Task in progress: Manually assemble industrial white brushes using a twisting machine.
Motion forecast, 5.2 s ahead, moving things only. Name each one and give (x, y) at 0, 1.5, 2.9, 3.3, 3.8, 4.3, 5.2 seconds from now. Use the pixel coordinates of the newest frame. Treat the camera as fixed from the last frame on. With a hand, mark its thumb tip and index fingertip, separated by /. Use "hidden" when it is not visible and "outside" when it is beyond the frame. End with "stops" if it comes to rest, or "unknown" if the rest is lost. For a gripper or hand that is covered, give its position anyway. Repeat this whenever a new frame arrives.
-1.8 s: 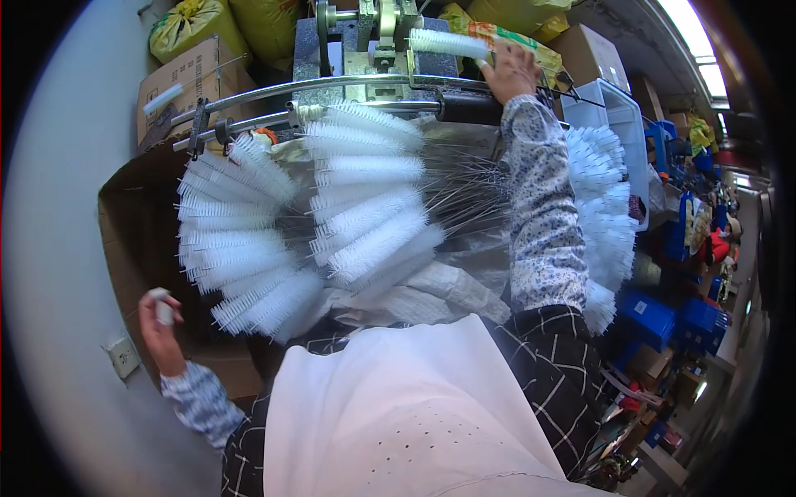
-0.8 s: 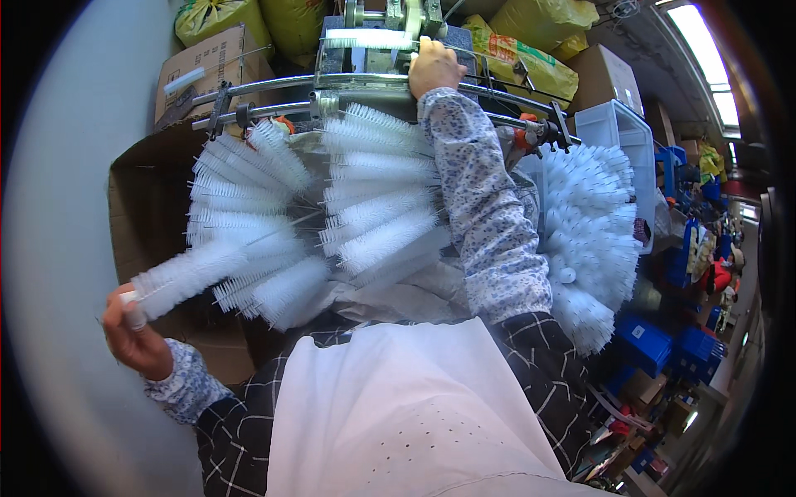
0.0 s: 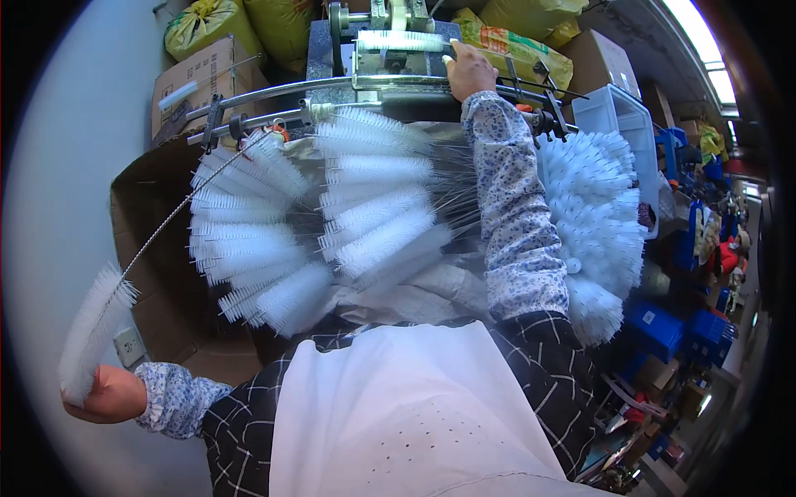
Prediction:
white bottle brush with wire handle: (402, 42) (369, 40) hidden hidden hidden hidden hidden
white bottle brush with wire handle: (96, 326) (128, 255) (365, 147) (451, 52) (451, 54) (456, 48) (372, 42)
white bottle brush with wire handle: (246, 257) (246, 257) hidden (250, 255) (183, 263) (77, 337) (99, 306)
sliding metal carriage with black grip: (410, 98) (368, 95) (467, 104) (467, 104) (467, 104) (469, 105) (380, 94)
left hand: (66, 358)/(63, 371) (72, 303)/(67, 281) (228, 218)/(223, 190) (213, 263)/(209, 258) (124, 287)/(116, 271) (56, 329)/(55, 329) (61, 309)/(61, 294)
right hand: (449, 62)/(455, 44) (416, 56)/(422, 45) (411, 147)/(395, 117) (478, 66)/(472, 50) (473, 64)/(465, 49) (494, 69)/(504, 49) (424, 56)/(426, 46)

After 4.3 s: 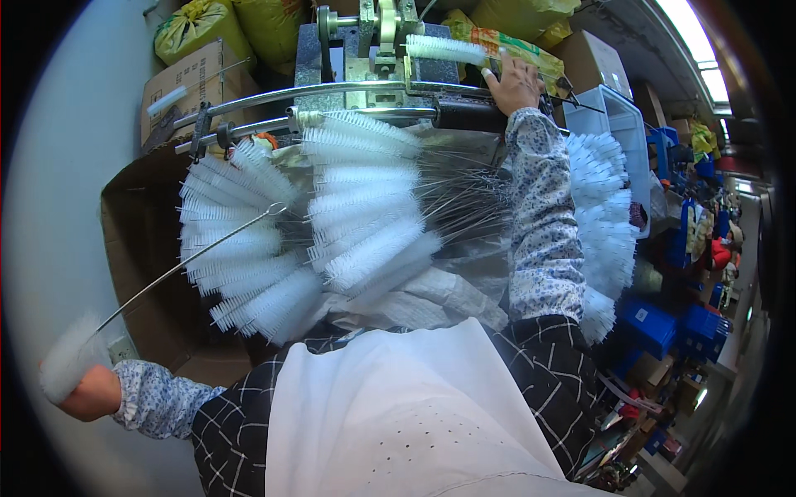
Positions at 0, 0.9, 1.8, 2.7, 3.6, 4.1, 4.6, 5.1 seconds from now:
white bottle brush with wire handle: (448, 50) (361, 44) (462, 45) hidden hidden hidden hidden hidden
white bottle brush with wire handle: (71, 354) (91, 323) (175, 211) (447, 60) (443, 49) (423, 44) (351, 41) (448, 46)
white bottle brush with wire handle: (236, 242) (236, 242) (236, 242) (238, 247) (85, 312) (74, 316) (94, 270) (112, 255)
sliding metal carriage with black grip: (461, 108) (370, 98) (479, 107) (460, 107) (455, 108) (433, 104) (356, 96) (458, 106)
left hand: (50, 347)/(49, 347) (54, 327)/(54, 312) (90, 243)/(91, 222) (195, 258)/(187, 243) (46, 325)/(41, 319) (45, 316)/(38, 314) (53, 270)/(42, 267) (72, 271)/(60, 267)
right hand: (487, 71)/(496, 50) (415, 58)/(417, 48) (515, 56)/(519, 50) (467, 72)/(463, 54) (480, 64)/(484, 44) (467, 63)/(474, 47) (399, 56)/(407, 42) (487, 65)/(489, 55)

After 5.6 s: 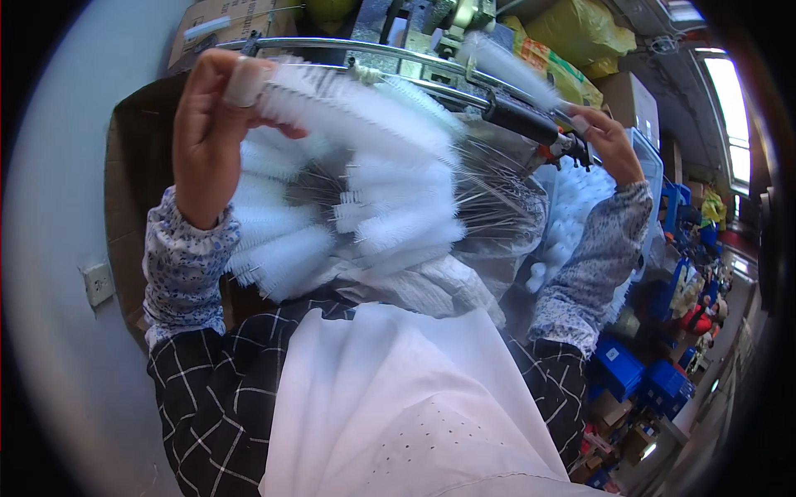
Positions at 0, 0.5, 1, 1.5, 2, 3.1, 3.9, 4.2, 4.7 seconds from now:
white bottle brush with wire handle: (512, 72) (419, 173) stops
white bottle brush with wire handle: (354, 109) (511, 62) (494, 52) (490, 44) (493, 47) (490, 44) hidden hidden hidden
white bottle brush with wire handle: hidden (260, 157) (254, 160) (138, 156) (61, 222) (96, 182) (410, 109) (505, 57) (494, 52)
white bottle brush with wire handle: hidden hidden hidden hidden hidden hidden hidden (249, 186) (222, 178)
sliding metal carriage with black grip: (514, 114) (514, 114) (514, 114) (514, 114) (497, 104) (489, 101) (501, 105) stops
left hand: (238, 93)/(258, 79) (211, 141)/(206, 127) (210, 152)/(207, 145) (69, 175)/(69, 157) (31, 234)/(35, 206) (51, 196)/(42, 179) (340, 90)/(352, 77) (200, 163)/(195, 152) (166, 167)/(165, 167)
right hand: (569, 118)/(561, 103) (520, 79)/(523, 62) (510, 68)/(508, 52) (508, 58)/(499, 39) (528, 77)/(539, 64) (524, 75)/(532, 62) (463, 140)/(455, 104) (524, 75)/(526, 59) (515, 70)/(515, 54)

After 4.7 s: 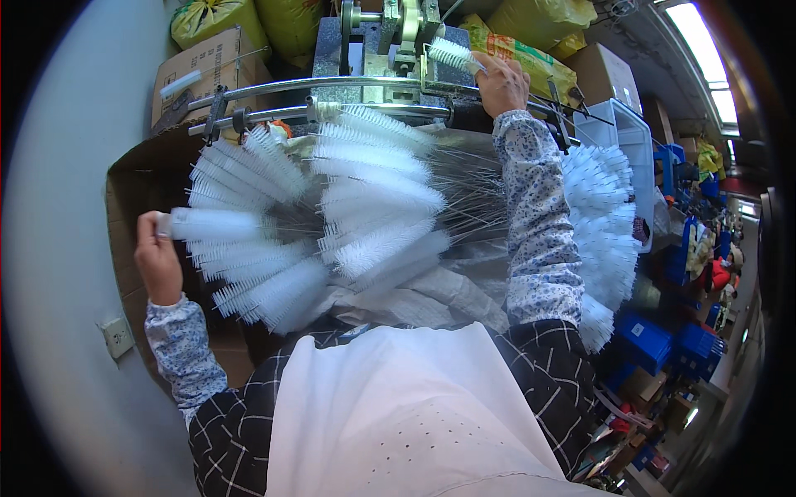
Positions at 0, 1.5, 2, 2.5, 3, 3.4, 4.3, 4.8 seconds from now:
white bottle brush with wire handle: (456, 56) (372, 40) (431, 47) (482, 56) (435, 80) (370, 122) stops
white bottle brush with wire handle: (215, 225) (75, 255) (77, 255) (187, 169) (362, 140) (463, 60) (470, 54) (426, 45)
white bottle brush with wire handle: (243, 257) (243, 257) (243, 257) (243, 257) (248, 260) (253, 262) (189, 244) (73, 290)
sliding metal carriage with black grip: (473, 109) (375, 95) (437, 106) (490, 111) (481, 112) (481, 112) (480, 114) (430, 104)
left hand: (162, 222)/(162, 222) (47, 260)/(39, 256) (42, 278)/(41, 262) (95, 179)/(97, 158) (281, 138)/(291, 127) (215, 265)/(206, 255) (134, 247)/(137, 235) (40, 296)/(36, 299)
right hand: (478, 70)/(475, 54) (426, 56)/(429, 52) (478, 72)/(482, 58) (536, 74)/(537, 67) (410, 155)/(394, 122) (489, 78)/(484, 59) (507, 78)/(518, 59) (472, 68)/(478, 55)

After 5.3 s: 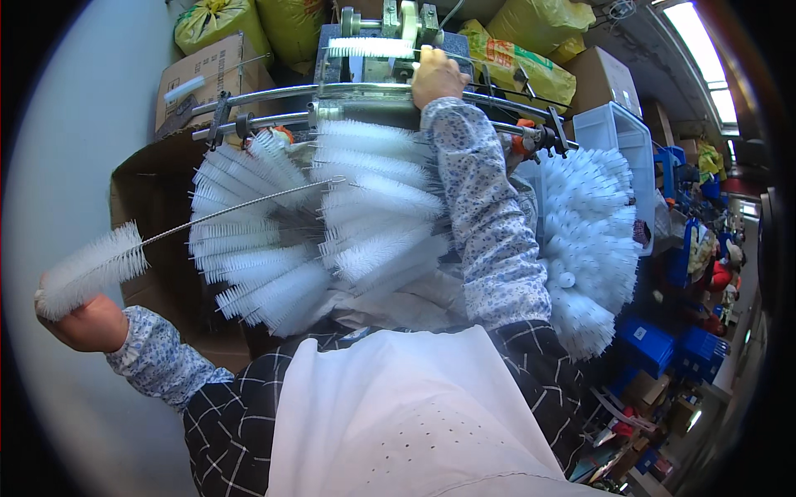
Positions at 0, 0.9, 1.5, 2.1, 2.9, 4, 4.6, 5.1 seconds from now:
white bottle brush with wire handle: (372, 48) (483, 67) hidden hidden hidden hidden hidden hidden
white bottle brush with wire handle: (92, 270) (222, 165) (467, 62) (452, 59) (440, 53) (471, 57) hidden hidden
white bottle brush with wire handle: hidden hidden (237, 204) (216, 205) hidden (117, 172) (376, 95) (458, 64)
sliding metal carriage with black grip: (376, 103) (476, 117) (476, 117) (476, 117) (449, 111) (483, 116) (478, 115) (473, 114)
left hand: (54, 278)/(45, 277) (134, 159)/(145, 136) (186, 174)/(178, 162) (174, 189)/(171, 193) unknown
right hand: (423, 68)/(428, 55) (551, 94)/(546, 87) (489, 82)/(484, 63) (481, 75)/(471, 56) (482, 76)/(490, 62) (524, 66)/(528, 64) (478, 121)/(460, 95) (482, 85)/(479, 68)

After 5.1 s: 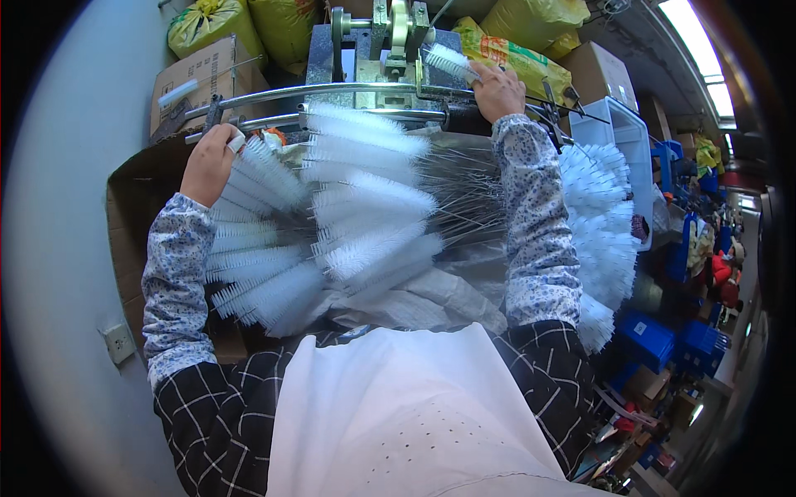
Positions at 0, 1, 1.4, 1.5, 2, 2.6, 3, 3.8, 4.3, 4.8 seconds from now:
white bottle brush with wire handle: (451, 62) (454, 56) (434, 52) (419, 50) (361, 47) (464, 54) (451, 75) hidden hidden hidden
white bottle brush with wire handle: (269, 171) (79, 240) (39, 267) (41, 269) (48, 236) (90, 188) (332, 126) (451, 62) (445, 53) (451, 54)
white bottle brush with wire handle: hidden (251, 181) (251, 181) (251, 181) (251, 181) (251, 181) (252, 182) (256, 185) (169, 173) (60, 226)
sliding metal carriage with black grip: (468, 112) (467, 115) (441, 111) (425, 109) (366, 103) (478, 112) (470, 115) (470, 115) (470, 115) (462, 113)
right hand: (476, 82)/(473, 65) (494, 80)/(506, 62) (475, 72)/(482, 58) (463, 70)/(469, 57) (414, 65)/(419, 54) (514, 70)/(519, 62) (527, 115)/(511, 102) (469, 75)/(464, 59) (466, 61)/(452, 43) (492, 78)/(500, 65)

